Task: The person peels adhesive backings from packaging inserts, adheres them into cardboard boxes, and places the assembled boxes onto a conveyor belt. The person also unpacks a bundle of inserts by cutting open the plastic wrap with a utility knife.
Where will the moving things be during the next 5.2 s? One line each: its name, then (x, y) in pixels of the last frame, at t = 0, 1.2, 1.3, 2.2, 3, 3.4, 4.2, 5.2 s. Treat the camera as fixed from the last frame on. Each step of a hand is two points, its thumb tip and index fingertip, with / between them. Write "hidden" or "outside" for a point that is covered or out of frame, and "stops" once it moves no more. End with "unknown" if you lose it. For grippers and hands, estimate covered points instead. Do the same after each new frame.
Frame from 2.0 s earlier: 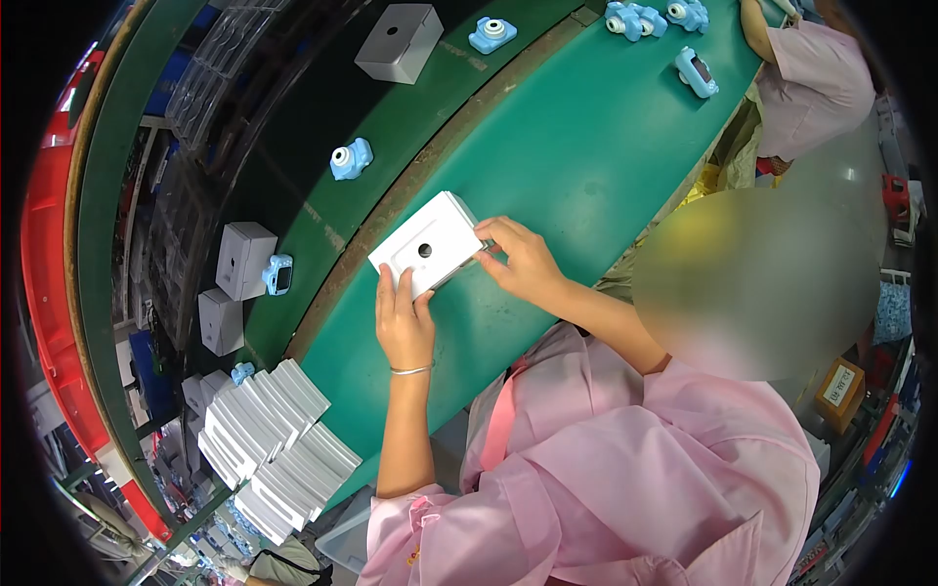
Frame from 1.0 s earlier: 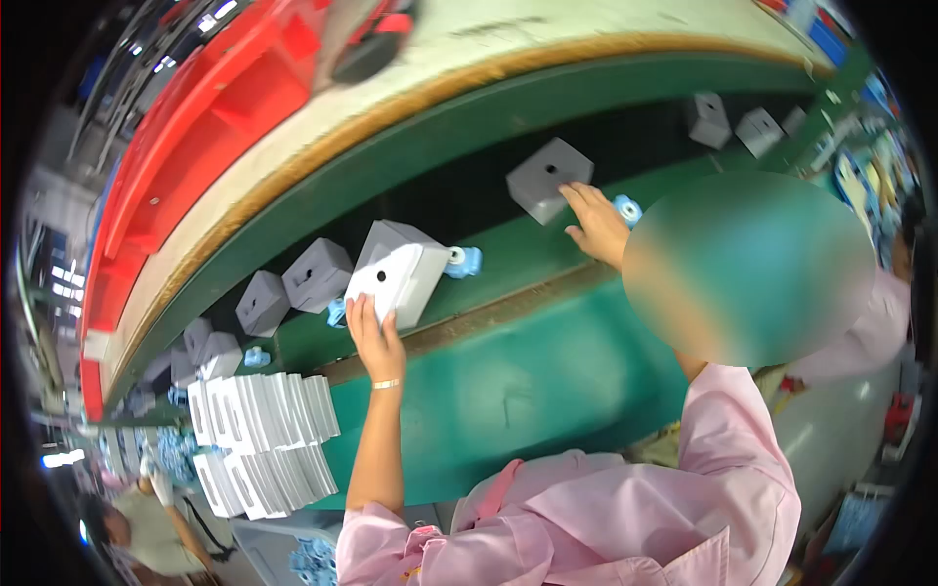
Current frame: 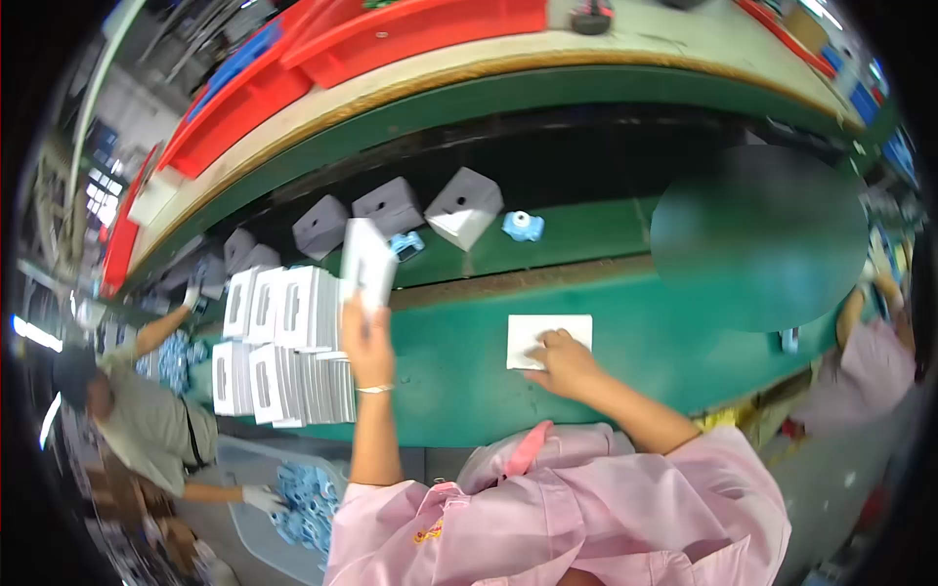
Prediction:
white cardboard box: (548, 341) (580, 355) (580, 355) (586, 345) (594, 341) (599, 339) (608, 335) (606, 206)
white foam insert: (366, 268) (489, 300) (485, 301) (588, 345) (597, 340) (604, 337) (613, 334) (612, 196)
left hand: (382, 312)/(365, 294) (494, 332)/(499, 310) (492, 336)/(495, 314) (563, 374)/(561, 349) (572, 371)/(572, 347) (576, 368)/(577, 344) (591, 370)/(591, 345) (592, 371)/(595, 357)
right hand: (530, 371)/(533, 351) (768, 456)/(762, 462) (756, 443)/(754, 448) (610, 376)/(623, 355) (622, 372)/(632, 350) (627, 368)/(635, 347) (631, 362)/(634, 316) (622, 235)/(622, 181)

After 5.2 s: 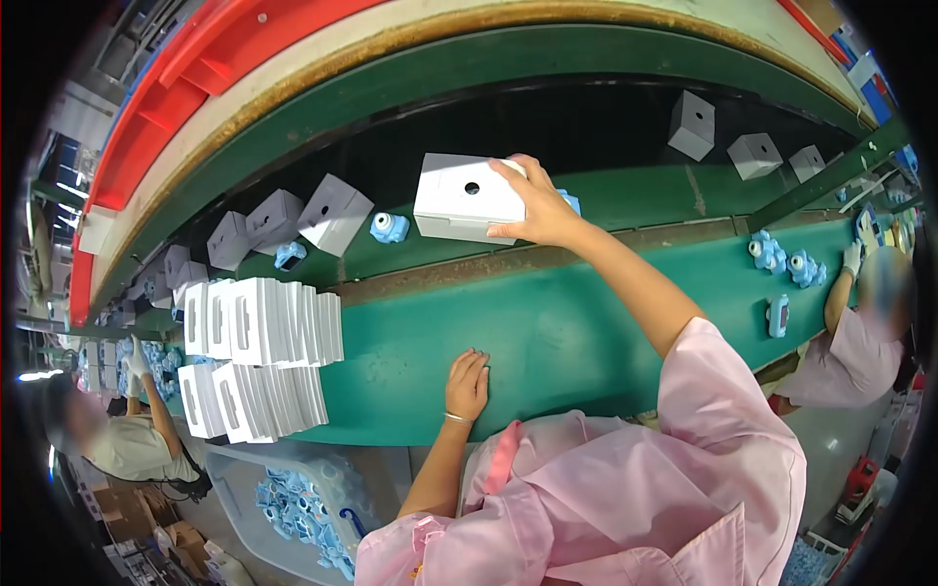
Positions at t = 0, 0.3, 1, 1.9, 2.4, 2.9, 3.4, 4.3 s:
white cardboard box: (469, 198) (472, 186) hidden (407, 221) stops
white cardboard box: (692, 125) (692, 125) hidden (525, 330) (539, 329) stops
white foam insert: (469, 188) (473, 177) hidden (407, 210) stops
white foam insert: hidden hidden hidden (249, 323) (394, 341) (506, 371) (495, 332) (546, 343)
yellow adhesive backing: hidden hidden hidden hidden hidden (559, 404) (776, 439) hidden
left hand: (485, 370)/(486, 356) (484, 371)/(487, 358) (485, 370)/(486, 355) (261, 330)/(244, 325) (399, 404)/(385, 372) (508, 436)/(516, 402) (510, 386)/(516, 363) (523, 378)/(519, 353)
right hand: (493, 229)/(494, 163) (490, 217)/(480, 178) (699, 146)/(705, 124) (511, 365)/(503, 302) (409, 414)/(402, 382) (592, 422)/(588, 423) (756, 444)/(754, 447) (579, 387)/(592, 372)

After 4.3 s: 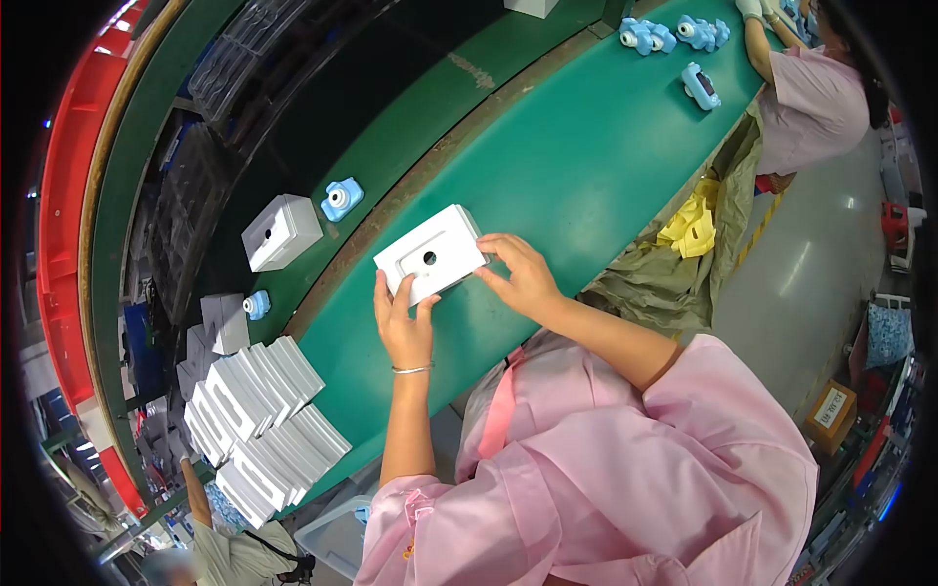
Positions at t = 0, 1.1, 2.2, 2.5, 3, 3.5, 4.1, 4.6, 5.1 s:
white cardboard box: (432, 255) (433, 253) (364, 130) stops
white cardboard box: (531, 6) (531, 6) (531, 6) (513, 1) (462, 203) (472, 204) stops
white foam insert: (429, 253) (429, 253) (355, 123) stops
white foam insert: hidden hidden hidden hidden (231, 384) (378, 268) (420, 216) (418, 213) (480, 188)
left hand: (433, 298)/(411, 277) (433, 296)/(412, 275) (433, 297)/(425, 283) (433, 285)/(426, 273) (236, 389)/(226, 392) (431, 324)/(404, 299) (456, 266)/(442, 230) (454, 264)/(425, 245) (487, 231)/(460, 209)
right hand: (483, 270)/(481, 247) (484, 270)/(479, 242) (454, 65)/(404, 43) (523, 13)/(474, 6) (447, 248)/(398, 209) (422, 302)/(412, 289) (735, 186)/(731, 182) (697, 173)/(699, 166) (542, 198)/(535, 170)

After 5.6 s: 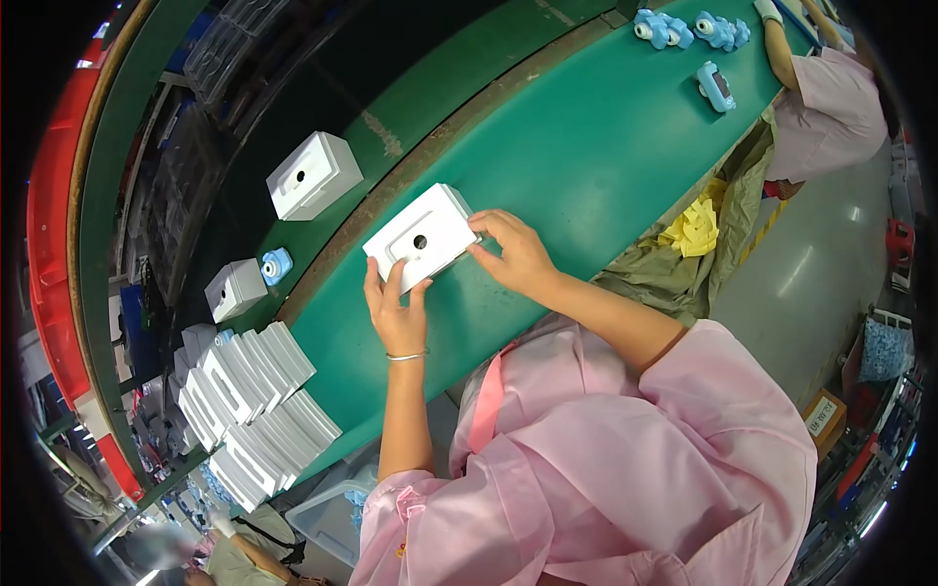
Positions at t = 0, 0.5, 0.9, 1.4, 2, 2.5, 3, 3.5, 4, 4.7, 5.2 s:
white cardboard box: (424, 239) (427, 235) (428, 234) (434, 220) (384, 92) stops
white cardboard box: outside outside outside outside outside outside (477, 201) (477, 201) (477, 201) (477, 201) (486, 195)
white foam insert: (421, 239) (425, 233) (425, 232) (430, 213) (376, 84) stops
white foam insert: hidden hidden hidden hidden hidden hidden (283, 272) (413, 240) (403, 203) (502, 182) (504, 180)
yellow adhesive backing: hidden hidden hidden hidden hidden hidden hidden (569, 190) (730, 194) (748, 206) (748, 206)
right hand: (476, 247)/(473, 231) (482, 243)/(479, 227) (485, 244)/(479, 222) (478, 218)/(433, 164) outside outside (423, 262)/(410, 240) (647, 199)/(646, 195) (735, 194)/(739, 195) (548, 205)/(546, 176) (550, 201)/(552, 183)

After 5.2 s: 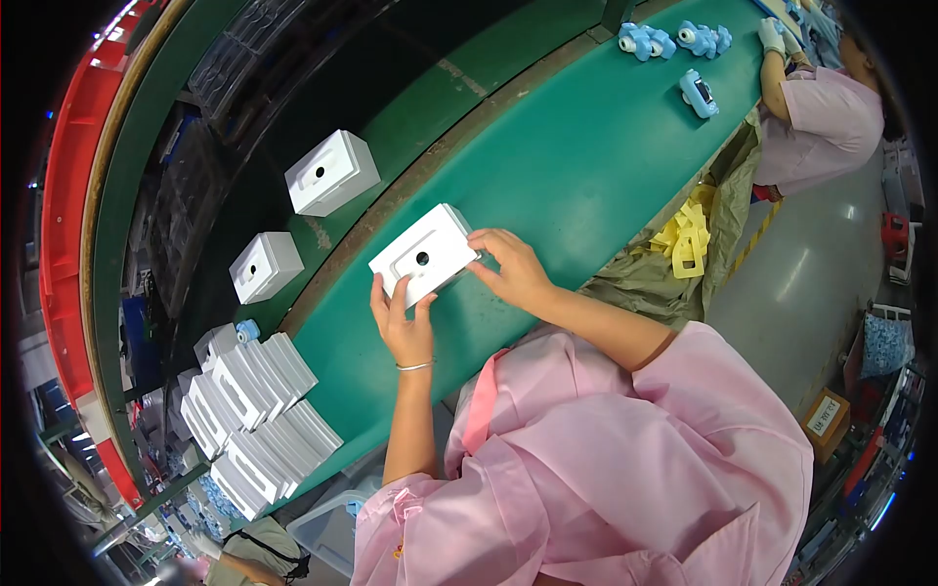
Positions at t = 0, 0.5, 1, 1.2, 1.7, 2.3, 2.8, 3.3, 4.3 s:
white cardboard box: (427, 255) (428, 252) (439, 249) (438, 246) (397, 79) (372, 112) (345, 152) stops
white foam insert: (424, 255) (427, 252) (434, 243) (431, 238) (384, 75) (368, 97) (349, 126) (349, 126) hidden
red and black utility knife: (126, 71) (126, 71) (126, 71) (126, 71) (126, 71) (126, 71) (126, 71) hidden (576, 566)
left hand: (433, 296)/(407, 278) (434, 292)/(411, 275) (439, 291)/(421, 269) (438, 291)/(414, 269) (473, 339)/(447, 324) outside (518, 576)/(518, 584) (414, 519)/(407, 526) (619, 570)/(612, 578)
right hand: (474, 266)/(474, 249) (478, 262)/(476, 246) (486, 259)/(460, 206) (481, 253)/(435, 201) (412, 95)/(419, 64) (397, 465)/(396, 456) (437, 546)/(432, 543) unknown

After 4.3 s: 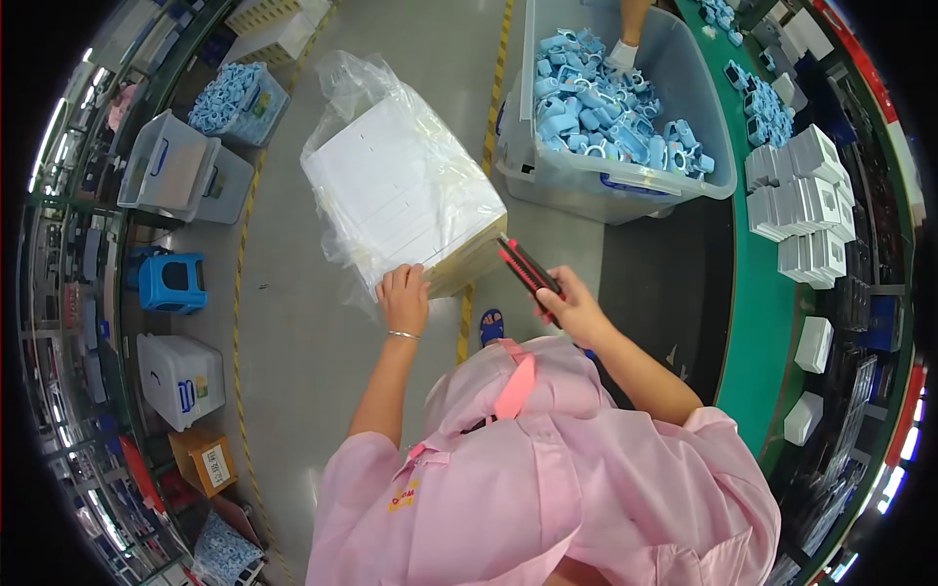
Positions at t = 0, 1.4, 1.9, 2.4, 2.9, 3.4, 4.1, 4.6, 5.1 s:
red and black utility knife: (531, 274) (606, 206) (336, 164) (326, 172) (327, 144) (380, 174) (284, 231) (305, 188) (330, 178)
plastic-wrapped bundle of inserts: (406, 190) (426, 212) (476, 227) (492, 224) (497, 229) (483, 244) (501, 213) (498, 226) (513, 220)
left hand: (422, 284)/(418, 268) (371, 171)/(355, 170) (315, 183)/(320, 190) (308, 183)/(313, 184) (305, 221)/(307, 223) (334, 164)/(344, 163) (342, 181)/(347, 180) (333, 167)/(338, 173) (360, 143)/(365, 148)
right hand: (544, 295)/(543, 282) (618, 222)/(619, 228) (347, 172)/(364, 169) (340, 176)/(358, 169) (337, 161)/(345, 173) (370, 197)/(369, 203) (265, 242)/(267, 250) (294, 187)/(293, 199) (318, 178)/(316, 187)

